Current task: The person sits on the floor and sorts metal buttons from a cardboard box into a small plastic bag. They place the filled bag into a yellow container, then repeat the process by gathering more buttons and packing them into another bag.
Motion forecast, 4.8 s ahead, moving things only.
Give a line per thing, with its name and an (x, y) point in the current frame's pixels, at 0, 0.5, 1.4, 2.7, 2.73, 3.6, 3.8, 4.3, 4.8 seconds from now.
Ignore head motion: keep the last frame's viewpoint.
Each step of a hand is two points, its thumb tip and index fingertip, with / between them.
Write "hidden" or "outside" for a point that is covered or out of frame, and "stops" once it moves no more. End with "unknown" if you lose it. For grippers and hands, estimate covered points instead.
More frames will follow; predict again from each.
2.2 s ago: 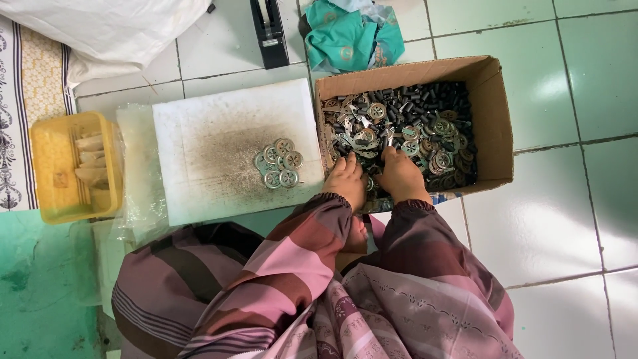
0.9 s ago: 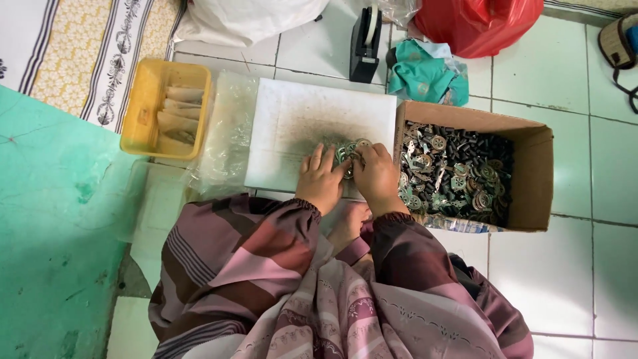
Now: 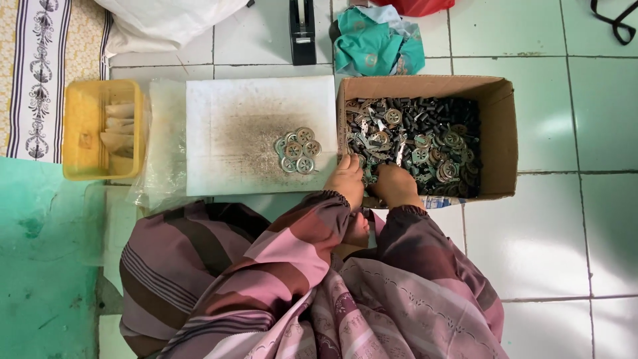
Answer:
small clear plastic bag: hidden hidden (206, 202) (167, 205) (170, 206) (266, 210) (273, 211) (259, 206) (232, 236)
left hand: (355, 185)/(350, 184) (327, 181)/(340, 165) (245, 194)/(247, 188) (133, 195)/(146, 188) (135, 195)/(148, 189) (224, 195)/(202, 181) (231, 197)/(217, 181) (214, 199)/(206, 186) (285, 268)/(263, 249)
right hand: (377, 185)/(378, 178) (351, 160)/(353, 153) (253, 176)/(246, 171) (190, 213)/(192, 211) (196, 216)/(197, 215) (311, 208)/(312, 212) (305, 212)/(307, 214) (305, 209)/(311, 216) (277, 235)/(288, 242)

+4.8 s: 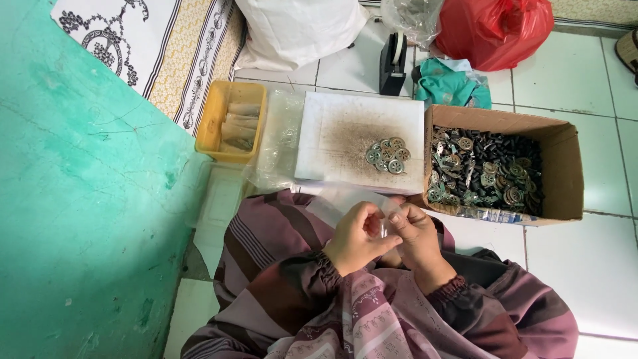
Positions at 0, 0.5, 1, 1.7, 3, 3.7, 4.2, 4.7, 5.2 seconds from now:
small clear plastic bag: (349, 207) (378, 220) (380, 216) (373, 221) (381, 190) (366, 193) (380, 177) (359, 171) (360, 185)
left hand: (397, 236)/(380, 217) (367, 214)/(363, 213) (391, 226)/(383, 213) (364, 212)/(369, 216) (362, 177)/(382, 163) (345, 184)/(361, 169) (353, 166)/(378, 149) (338, 165)/(358, 150) (339, 180)/(361, 164)
right hand: (386, 212)/(392, 221) (391, 222)/(393, 216) (384, 235)/(389, 223) (382, 222)/(382, 214) (421, 162)/(425, 160) (402, 166)/(411, 155) (408, 152)/(410, 147) (395, 154)/(400, 144) (398, 150)/(401, 143)

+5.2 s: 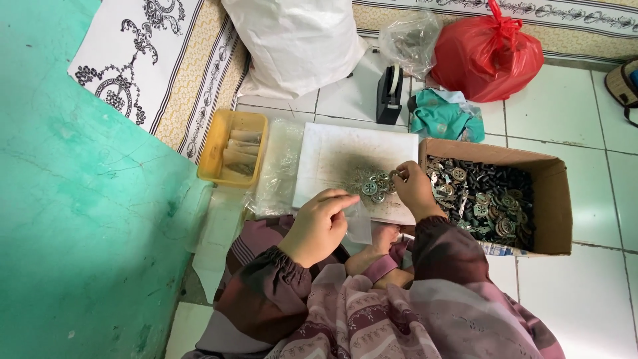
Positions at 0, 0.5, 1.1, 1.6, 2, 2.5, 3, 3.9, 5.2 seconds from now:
small clear plastic bag: (358, 220) (369, 217) (356, 215) (362, 213) (366, 211) (363, 211) (371, 214) (364, 213) (352, 212)
round bronze metal button: (387, 186) (387, 186) (389, 188) (360, 212) hidden hidden hidden hidden hidden
round bronze metal button: (385, 188) (385, 188) (389, 188) (391, 187) (392, 187) (402, 189) hidden hidden hidden
round silver metal button: (378, 196) (378, 196) (378, 196) (378, 196) (378, 196) (378, 196) (390, 196) (350, 211) hidden
left hand: (338, 214)/(359, 199) (349, 206)/(368, 191) (332, 209)/(351, 190) (345, 200)/(357, 185) (343, 201)/(362, 183) (345, 199)/(357, 182) (342, 204)/(365, 184) (344, 202)/(358, 185) (329, 206)/(344, 185)
right hand: (396, 178)/(400, 171) (412, 180)/(415, 173) (388, 190)/(393, 180) (384, 195)/(387, 183) (393, 191)/(400, 179) (407, 192)/(419, 182) (390, 191)/(393, 188) (381, 197)/(395, 180) (394, 181)/(398, 171)

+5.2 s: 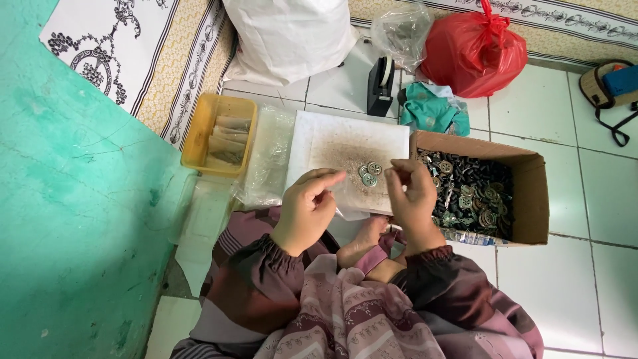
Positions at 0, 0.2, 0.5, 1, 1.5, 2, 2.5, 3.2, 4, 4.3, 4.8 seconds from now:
small clear plastic bag: (351, 200) (357, 198) (351, 196) (351, 195) (367, 204) (352, 203) (358, 202) (343, 191) (347, 217) (345, 224) (386, 237)
round silver metal button: (374, 169) (374, 169) (377, 164) (392, 163) hidden hidden hidden hidden hidden hidden hidden
left hand: (327, 194)/(344, 173) (331, 186)/(351, 165) (328, 190)/(345, 170) (330, 189)/(343, 169) (341, 196)/(358, 172) (330, 199)/(341, 178) (338, 197)/(349, 175) (323, 189)/(333, 167) (333, 201)/(342, 182) (332, 221)/(319, 172) (376, 235)/(372, 241)
right hand: (390, 170)/(395, 160) (385, 171)/(388, 164) (375, 169)/(384, 162) (395, 170)/(408, 163) (371, 176)/(378, 172) (379, 177)/(385, 173) (383, 182)/(387, 173) (371, 170)/(376, 164) (358, 221)/(359, 217) (369, 222)/(368, 222) (388, 236)/(391, 224)

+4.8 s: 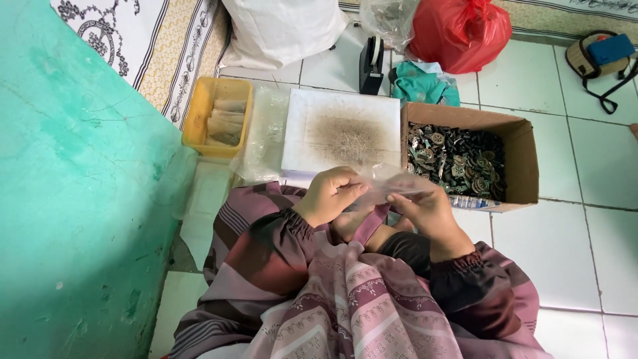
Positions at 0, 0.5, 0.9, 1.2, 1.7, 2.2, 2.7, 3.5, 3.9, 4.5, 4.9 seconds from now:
small clear plastic bag: (379, 189) (372, 136) (368, 133) (362, 159) (363, 163) (363, 156) (360, 151) (359, 146) (360, 148) (358, 157) (358, 161)
left hand: (369, 186)/(365, 192) (366, 106)/(361, 124) (356, 144)/(357, 147) (348, 184)/(350, 173) (353, 180)/(363, 157) (351, 172)/(346, 176) (350, 169)/(351, 154) (353, 181)/(361, 152) (350, 181)/(357, 159) (350, 184)/(344, 185) (345, 179)/(345, 177)
right hand: (381, 190)/(384, 179) (396, 124)/(392, 123) (387, 147)/(383, 143) (376, 190)/(375, 168) (371, 185)/(366, 166) (374, 178)/(372, 175) (371, 169)/(384, 163) (349, 186)/(357, 155) (353, 188)/(358, 158) (368, 184)/(366, 179) (368, 176)/(369, 173)

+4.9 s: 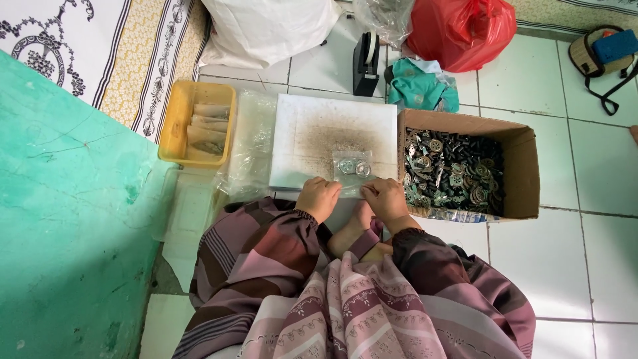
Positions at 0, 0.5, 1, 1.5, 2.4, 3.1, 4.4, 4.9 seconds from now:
small clear plastic bag: (352, 173) (353, 174) (352, 176) (352, 176) (344, 172) (350, 161) (346, 147) (344, 150)
strip of clear tape: hidden hidden hidden hidden hidden hidden (370, 65) (368, 89)
left hand: (339, 192)/(338, 189) (344, 194)/(338, 194) (343, 196)/(338, 195) (335, 186)/(341, 179) (344, 210)/(350, 179) (350, 196)/(354, 171) (345, 158)/(349, 157) (345, 159)/(348, 159)
right hand: (363, 189)/(364, 186) (366, 188)/(371, 182) (367, 196)/(365, 192) (367, 184)/(369, 181) (358, 174)/(363, 169) (364, 173)/(370, 153) (375, 69)/(373, 68) (367, 90)/(378, 82)

